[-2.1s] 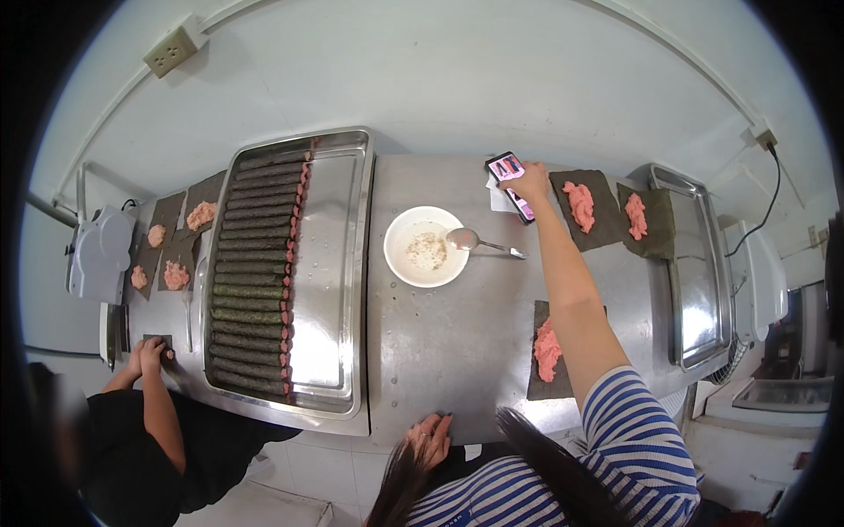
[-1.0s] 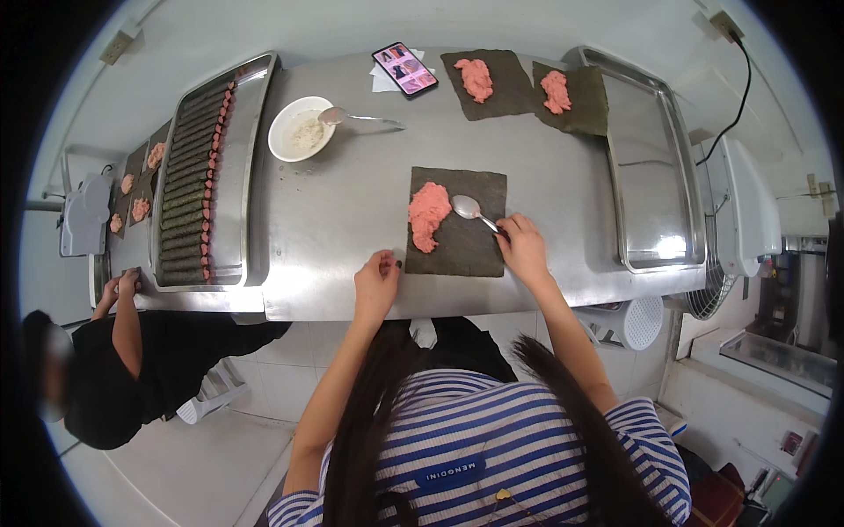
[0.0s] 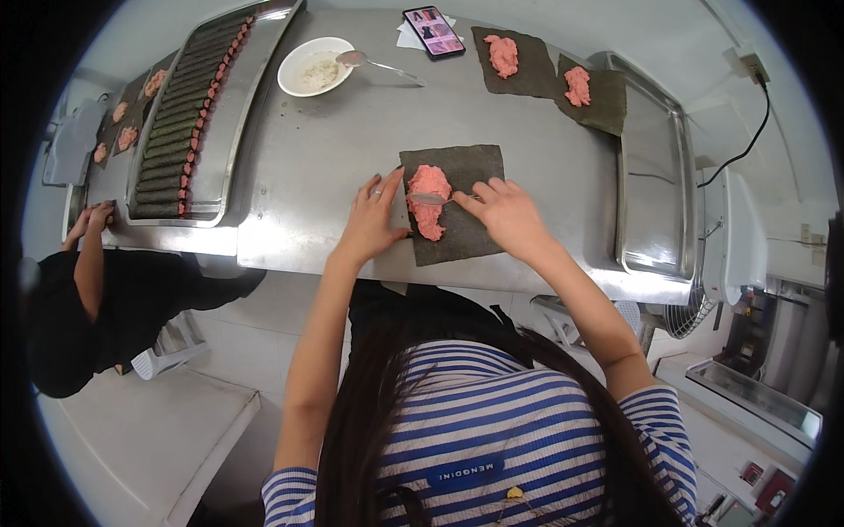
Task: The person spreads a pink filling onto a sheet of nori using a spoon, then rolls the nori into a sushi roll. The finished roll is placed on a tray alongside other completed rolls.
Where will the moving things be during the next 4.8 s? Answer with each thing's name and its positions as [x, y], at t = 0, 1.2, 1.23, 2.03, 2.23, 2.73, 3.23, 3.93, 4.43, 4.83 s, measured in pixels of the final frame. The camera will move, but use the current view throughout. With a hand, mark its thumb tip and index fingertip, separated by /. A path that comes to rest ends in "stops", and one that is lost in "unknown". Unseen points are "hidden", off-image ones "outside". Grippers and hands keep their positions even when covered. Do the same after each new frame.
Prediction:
metal spoon: [447, 199] [484, 231] [485, 230] [448, 187] [465, 206] [472, 214] [451, 179] [458, 157] [442, 161] [452, 153]
left hand: [403, 230]/[403, 171] [414, 235]/[404, 176] [416, 235]/[405, 176] [424, 238]/[406, 172] [423, 238]/[405, 172] unknown
right hand: [482, 211]/[460, 194] [521, 235]/[496, 224] [521, 235]/[496, 224] [484, 198]/[459, 186] [494, 210]/[472, 196] [501, 220]/[480, 209] [483, 188]/[463, 175] [488, 168]/[469, 159] [470, 173]/[455, 161] [482, 156]/[462, 150]

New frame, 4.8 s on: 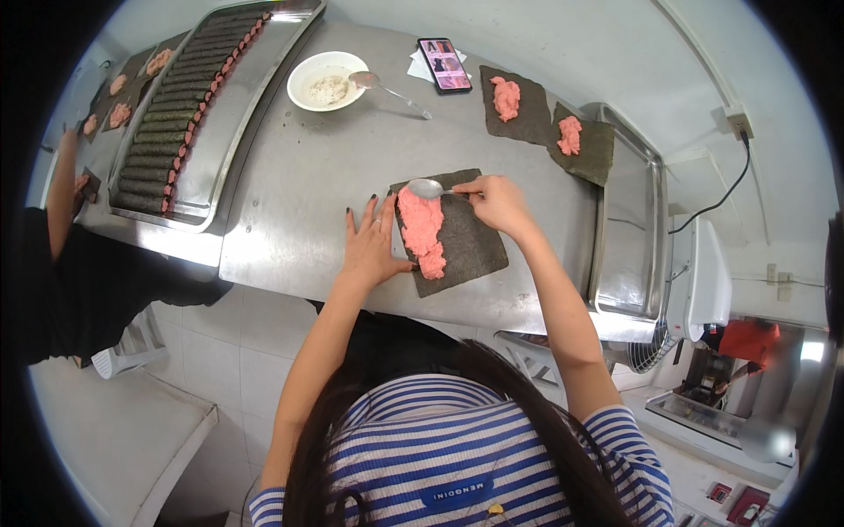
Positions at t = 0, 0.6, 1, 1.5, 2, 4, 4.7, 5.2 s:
metal spoon: [447, 191] [449, 189] [441, 193] [418, 189] [481, 192] [453, 259] stops
nori sheet with pink filling: [450, 231] [448, 231] [447, 231] [445, 231] [446, 230] [458, 248] stops
right hand: [476, 197]/[457, 189] [478, 197]/[458, 188] [465, 212]/[451, 194] [457, 207]/[441, 196] [493, 216]/[481, 202] [413, 231]/[447, 211] [445, 401]/[446, 395] [437, 407]/[443, 400]

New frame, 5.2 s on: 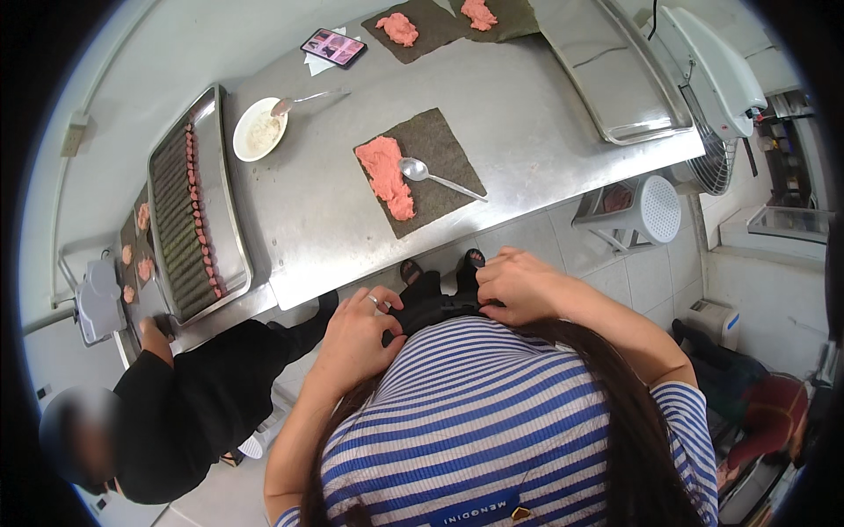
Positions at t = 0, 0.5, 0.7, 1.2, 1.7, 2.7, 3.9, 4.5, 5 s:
metal spoon: [438, 179] [438, 179] [438, 179] [438, 179] [438, 179] [440, 173] [418, 196] [421, 209] [410, 194]
nori sheet with pink filling: [419, 171] [419, 171] [419, 171] [419, 171] [419, 171] [393, 173] [392, 175] [394, 181] [392, 182]
left hand: [401, 341]/[396, 338] [394, 344]/[392, 335] [391, 345]/[389, 338] [388, 338]/[389, 335] [355, 213]/[354, 190] [394, 229]/[363, 192] [403, 234]/[373, 190] stops
right hand: [487, 314]/[492, 306] [477, 308]/[483, 301] [470, 304]/[478, 300] [477, 307]/[474, 302] [473, 183]/[470, 169] [460, 181]/[453, 177] [435, 203]/[435, 199] [439, 211]/[428, 206] [430, 196]/[422, 190]

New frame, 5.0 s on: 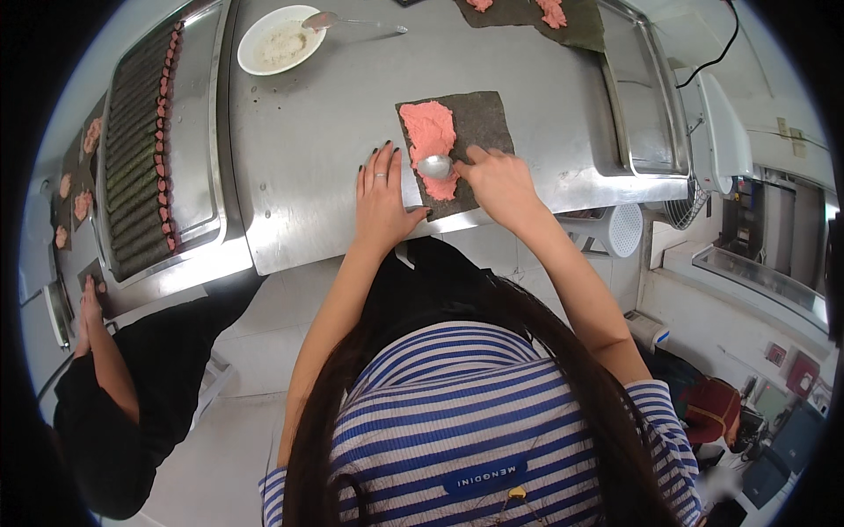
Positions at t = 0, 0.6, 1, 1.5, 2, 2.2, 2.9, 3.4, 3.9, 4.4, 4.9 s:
metal spoon: [454, 167] [468, 109] [461, 138] [448, 123] [440, 139] [442, 115] [435, 104] [445, 126] [444, 99] [461, 96] [463, 171]
left hand: [422, 210]/[399, 152] [431, 211]/[399, 152] [426, 202]/[389, 139] unknown
right hand: [476, 176]/[465, 166] [478, 122]/[463, 113] [492, 150]/[473, 135] [469, 140]/[467, 133] [457, 146]/[457, 139] [462, 128]/[456, 120] [455, 115]/[447, 108] [464, 135]/[467, 130] [463, 111]/[456, 108] [483, 109]/[463, 103] [483, 176]/[484, 176]

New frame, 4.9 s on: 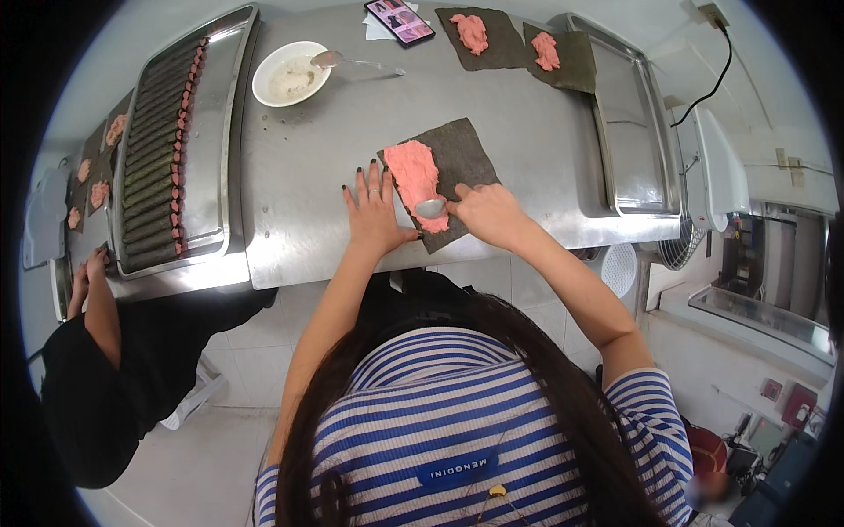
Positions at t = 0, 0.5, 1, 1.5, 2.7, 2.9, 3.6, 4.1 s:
metal spoon: [448, 208] [455, 230] [478, 200] [455, 197] [442, 145] [443, 131] [427, 146] [439, 134]
right hand: [466, 214]/[467, 213] [471, 242]/[469, 232] [504, 207]/[482, 201] [484, 198]/[457, 199] [462, 148]/[446, 145] [462, 135]/[445, 133] [440, 150]/[426, 147] [456, 138]/[449, 142]

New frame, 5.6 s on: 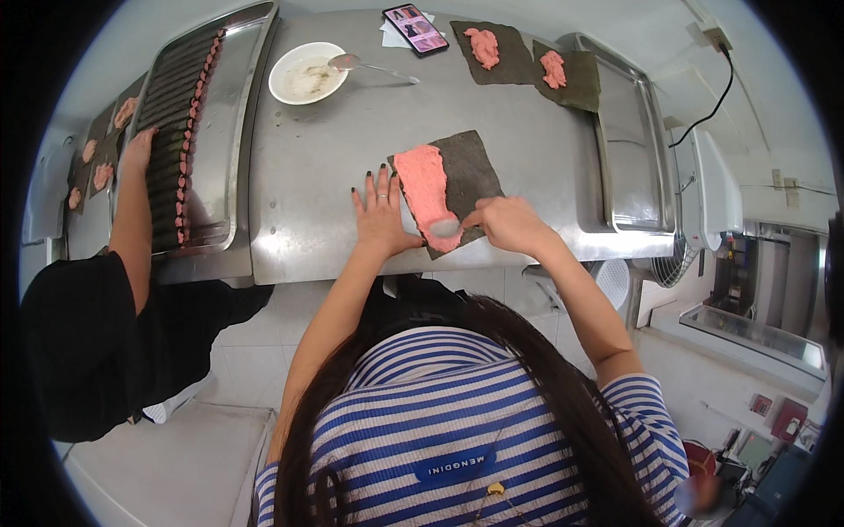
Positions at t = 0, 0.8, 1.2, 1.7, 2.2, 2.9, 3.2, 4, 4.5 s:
metal spoon: [463, 224] [474, 247] [459, 257] [492, 235] [490, 226] [459, 169] [460, 198] [461, 223] [443, 171]
right hand: [489, 227]/[469, 227] [492, 264]/[475, 250] [468, 275]/[468, 263] [500, 251]/[498, 243] [501, 240]/[493, 229] [480, 180]/[462, 174] [487, 204]/[462, 202] [483, 214]/[459, 218] [466, 172]/[443, 172]

